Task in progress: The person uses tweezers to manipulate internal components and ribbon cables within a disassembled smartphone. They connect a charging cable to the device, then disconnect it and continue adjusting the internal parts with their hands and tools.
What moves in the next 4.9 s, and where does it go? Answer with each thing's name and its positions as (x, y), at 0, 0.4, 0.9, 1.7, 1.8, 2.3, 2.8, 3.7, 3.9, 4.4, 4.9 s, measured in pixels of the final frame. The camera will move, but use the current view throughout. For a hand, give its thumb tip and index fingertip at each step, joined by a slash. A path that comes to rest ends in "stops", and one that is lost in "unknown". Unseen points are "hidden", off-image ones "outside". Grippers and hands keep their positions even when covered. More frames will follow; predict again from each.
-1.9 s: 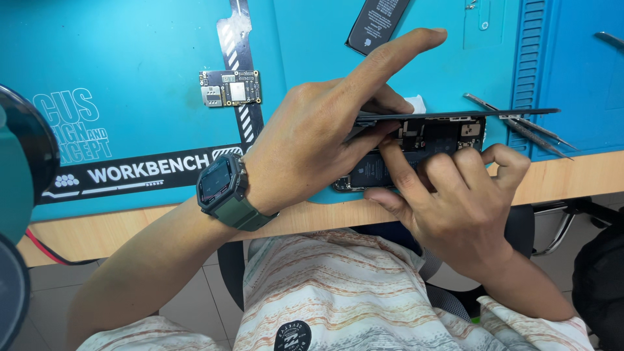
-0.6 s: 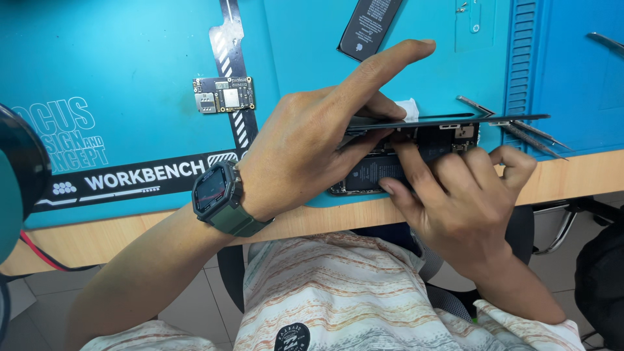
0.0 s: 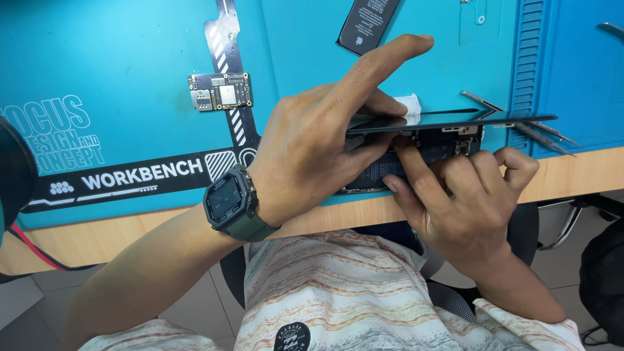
black smartphone display panel: (445, 122) (446, 121) (446, 122) (445, 123) (446, 123) (445, 123) (445, 123) (444, 123) (444, 123) (445, 123) (423, 122)
left hand: (393, 139)/(417, 58) (388, 144)/(413, 55) (395, 133)/(412, 56) (389, 140)/(415, 56) (391, 152)/(416, 47) (378, 150)/(407, 43) (382, 148)/(409, 44) (385, 154)/(410, 38) (385, 151)/(408, 43) (386, 155)/(412, 38) (400, 164)/(409, 38)
right hand: (389, 184)/(404, 151) (390, 177)/(400, 155) (389, 177)/(402, 149) (428, 185)/(423, 171) (438, 177)/(438, 165) (433, 162)/(441, 157) (415, 156)/(433, 152) (415, 158)/(426, 155) (418, 155)/(428, 155) (421, 159)/(437, 149) (487, 129)/(489, 104)

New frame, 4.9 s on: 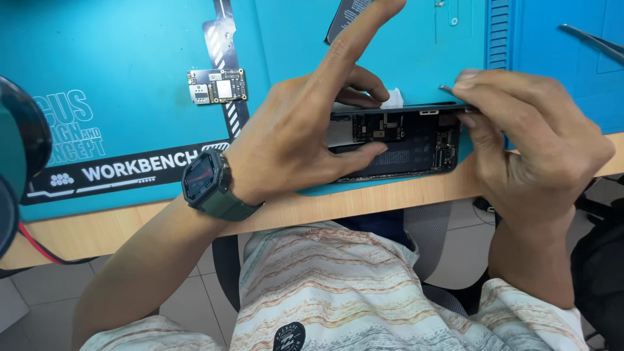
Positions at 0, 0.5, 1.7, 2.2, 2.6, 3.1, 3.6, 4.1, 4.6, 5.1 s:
black smartphone display panel: (402, 108) (396, 105) (407, 102) (406, 101) (406, 102) (406, 103) (406, 103) (419, 97) (422, 105) (422, 123)
left hand: (383, 151)/(380, 24) (412, 268)/(383, 200) (428, 241)/(385, 149) (452, 245)/(375, 146) (367, 155)/(385, 148) (386, 145)/(390, 138) (378, 140)/(403, 148) (366, 110)/(403, 107) (384, 121)/(387, 128) (399, 140)/(388, 129)
right hand: (460, 115)/(460, 91) (460, 99)/(454, 90) (448, 107)/(439, 128) (473, 96)/(444, 122) (469, 100)/(445, 123) (461, 105)/(439, 128) (459, 106)/(434, 138) (468, 99)/(444, 125) (416, 161)/(424, 147) (411, 154)/(411, 151)

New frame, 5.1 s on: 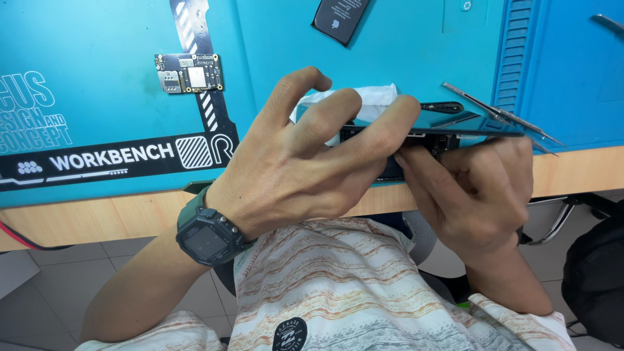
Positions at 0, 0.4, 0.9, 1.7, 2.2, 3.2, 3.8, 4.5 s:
black smartphone display panel: (417, 129) (407, 127) (405, 129) (402, 131) (403, 134) (402, 133) (408, 136) (402, 148)
left hand: (390, 146)/(379, 132) (372, 150)/(404, 122) (383, 159)/(393, 129) (374, 159)/(375, 140) (382, 162)/(379, 142) (397, 164)/(387, 137) (396, 139)/(383, 134) (379, 144)/(369, 149)
right hand: (404, 158)/(404, 155) (412, 156)/(414, 157) (411, 154)/(416, 169) (409, 160)/(413, 160) (411, 164)/(411, 161) (408, 157)/(413, 162) (396, 152)/(411, 155) (397, 149)/(408, 147)

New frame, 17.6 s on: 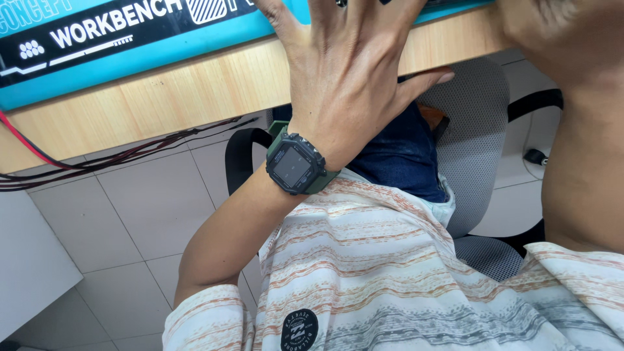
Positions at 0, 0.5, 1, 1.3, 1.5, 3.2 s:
black smartphone display panel: hidden hidden hidden outside outside (286, 39)
left hand: (449, 71)/outside (449, 73)/outside (440, 74)/outside (445, 10)/outside outside unknown

